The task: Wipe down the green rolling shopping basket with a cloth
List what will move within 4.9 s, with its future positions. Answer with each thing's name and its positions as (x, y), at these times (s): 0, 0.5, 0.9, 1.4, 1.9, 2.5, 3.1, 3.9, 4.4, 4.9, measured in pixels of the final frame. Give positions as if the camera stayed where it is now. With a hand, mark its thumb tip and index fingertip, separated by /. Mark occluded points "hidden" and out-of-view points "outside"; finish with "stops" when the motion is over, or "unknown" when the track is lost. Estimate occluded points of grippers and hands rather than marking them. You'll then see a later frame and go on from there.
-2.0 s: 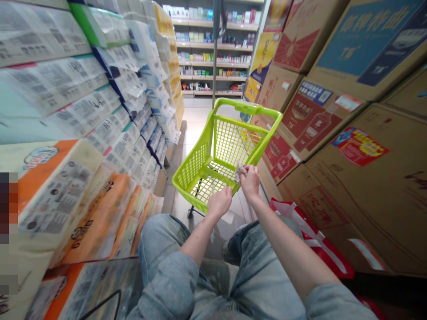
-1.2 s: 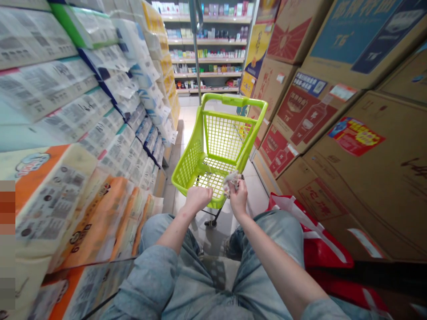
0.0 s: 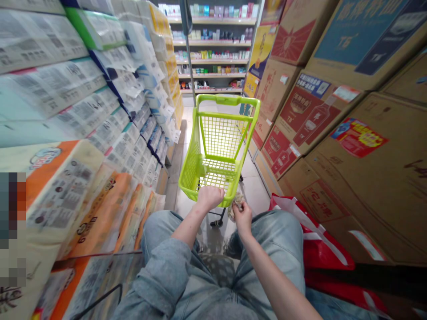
green rolling shopping basket: (217, 156) (217, 154) (215, 153) (216, 154) (216, 153) (216, 153) (219, 154) (219, 153) (214, 149) (210, 150)
crumpled grey cloth: (237, 204) (230, 208) (223, 213) (236, 206) (239, 194) (248, 159) (251, 161) (258, 183) (238, 191) (252, 184)
left hand: (220, 191)/(217, 195) (221, 191)/(218, 195) (222, 190)/(220, 195) (224, 191)/(222, 194) (226, 188)/(223, 192) (230, 189)/(226, 195) (210, 185)/(205, 192) (222, 186)/(219, 192) stops
right hand: (234, 203)/(234, 205) (232, 206)/(231, 208) (223, 207)/(222, 211) (238, 199)/(238, 199) (237, 189)/(238, 190) (239, 163)/(239, 162) (242, 165)/(241, 166) (258, 181)/(258, 181) (238, 191)/(237, 193) (252, 182)/(251, 182)

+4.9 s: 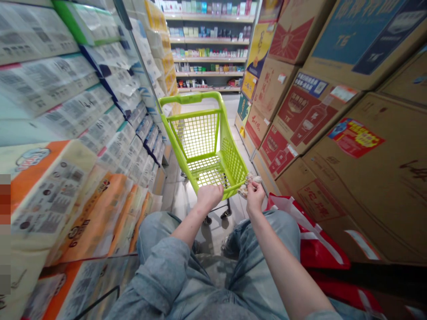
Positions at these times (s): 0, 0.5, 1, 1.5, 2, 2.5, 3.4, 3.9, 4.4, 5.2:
crumpled grey cloth: (250, 184) (238, 197) (233, 201) (234, 206) (232, 202) (235, 199) (239, 202) (240, 197) (247, 179) (231, 186)
left hand: (221, 187)/(217, 193) (221, 188)/(216, 194) (223, 188)/(218, 193) (223, 184)/(218, 191) (224, 186)/(221, 190) (227, 184)/(220, 191) (227, 183)/(219, 191) (229, 184)/(221, 192) (229, 182)/(230, 183) (216, 182)/(214, 186)
right hand: (250, 182)/(249, 182) (239, 193)/(241, 192) (235, 195)/(233, 195) (234, 204)/(232, 201) (233, 200)/(231, 200) (235, 196)/(233, 196) (239, 199)/(236, 197) (241, 192)/(240, 192) (247, 183)/(244, 178) (233, 193)/(230, 189)

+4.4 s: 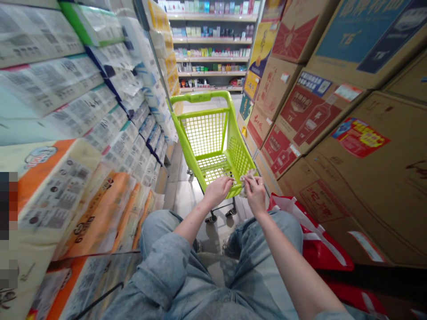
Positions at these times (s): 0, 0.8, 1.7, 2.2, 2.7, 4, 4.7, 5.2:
crumpled grey cloth: (248, 179) (233, 185) (236, 207) (239, 196) (232, 182) (249, 184) stops
left hand: (231, 181)/(232, 182) (218, 181)/(215, 185) (219, 183)/(217, 187) (218, 184)/(216, 188) (220, 185)/(220, 186) (234, 191)/(231, 190) (225, 178)/(220, 178) (224, 178)/(220, 178)
right hand: (249, 182)/(246, 177) (235, 192)/(231, 188) (237, 201)/(235, 200) (239, 194)/(238, 194) (232, 186)/(230, 185) (250, 181)/(248, 184) (246, 179)/(243, 183) (245, 180)/(246, 182)

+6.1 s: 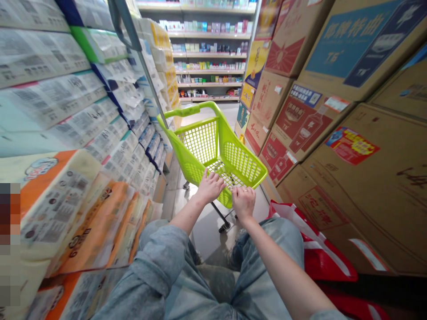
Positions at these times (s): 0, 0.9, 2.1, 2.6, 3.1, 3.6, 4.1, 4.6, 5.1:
green rolling shopping basket: (211, 158) (206, 160) (196, 163) (196, 161) (196, 162) (198, 164) (202, 162) (209, 164) (212, 164)
crumpled grey cloth: (236, 191) (247, 188) (242, 204) (243, 204) (251, 201) (243, 191) (251, 184) (214, 176) (269, 185)
left hand: (226, 185)/(222, 184) (235, 188)/(231, 185) (235, 188)/(230, 188) (235, 188)/(230, 188) (235, 188)/(231, 187) (221, 186)/(221, 180) (206, 174)/(204, 176) (211, 177)/(210, 178) (215, 179)/(217, 177)
right hand: (235, 189)/(235, 193) (245, 183)/(246, 192) (244, 200)/(243, 200) (247, 201)/(245, 199) (254, 199)/(254, 193) (245, 191)/(244, 187) (254, 183)/(252, 180) (217, 177)/(216, 174) (270, 184)/(266, 178)

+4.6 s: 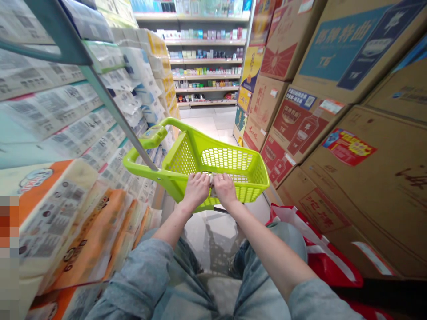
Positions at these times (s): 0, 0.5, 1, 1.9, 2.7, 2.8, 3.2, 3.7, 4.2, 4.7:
crumpled grey cloth: (213, 181) (269, 189) (267, 185) (250, 193) (243, 197) (242, 196) (243, 202) (248, 195) (248, 199) (254, 193)
right hand: (216, 182)/(214, 179) (270, 188)/(266, 182) (270, 185)/(268, 180) (255, 192)/(257, 185) (249, 194)/(247, 190) (247, 191)/(245, 189) (248, 196)/(247, 196) (254, 189)/(253, 187) (254, 196)/(250, 191) (258, 190)/(256, 187)

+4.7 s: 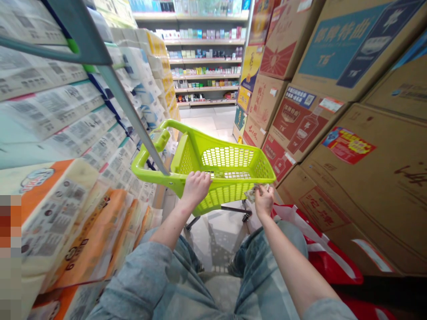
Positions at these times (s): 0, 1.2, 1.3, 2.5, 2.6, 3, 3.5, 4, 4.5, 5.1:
crumpled grey cloth: (254, 192) (236, 197) (235, 200) (228, 202) (226, 200) (223, 200) (221, 201) (221, 200) (232, 202) (243, 201)
right hand: (258, 189)/(256, 186) (237, 191)/(236, 189) (237, 193)/(235, 191) (230, 195)/(228, 193) (228, 195)/(227, 192) (224, 195)/(221, 192) (222, 200)/(219, 195) (219, 198)/(216, 194) (234, 199)/(231, 194) (245, 199)/(242, 194)

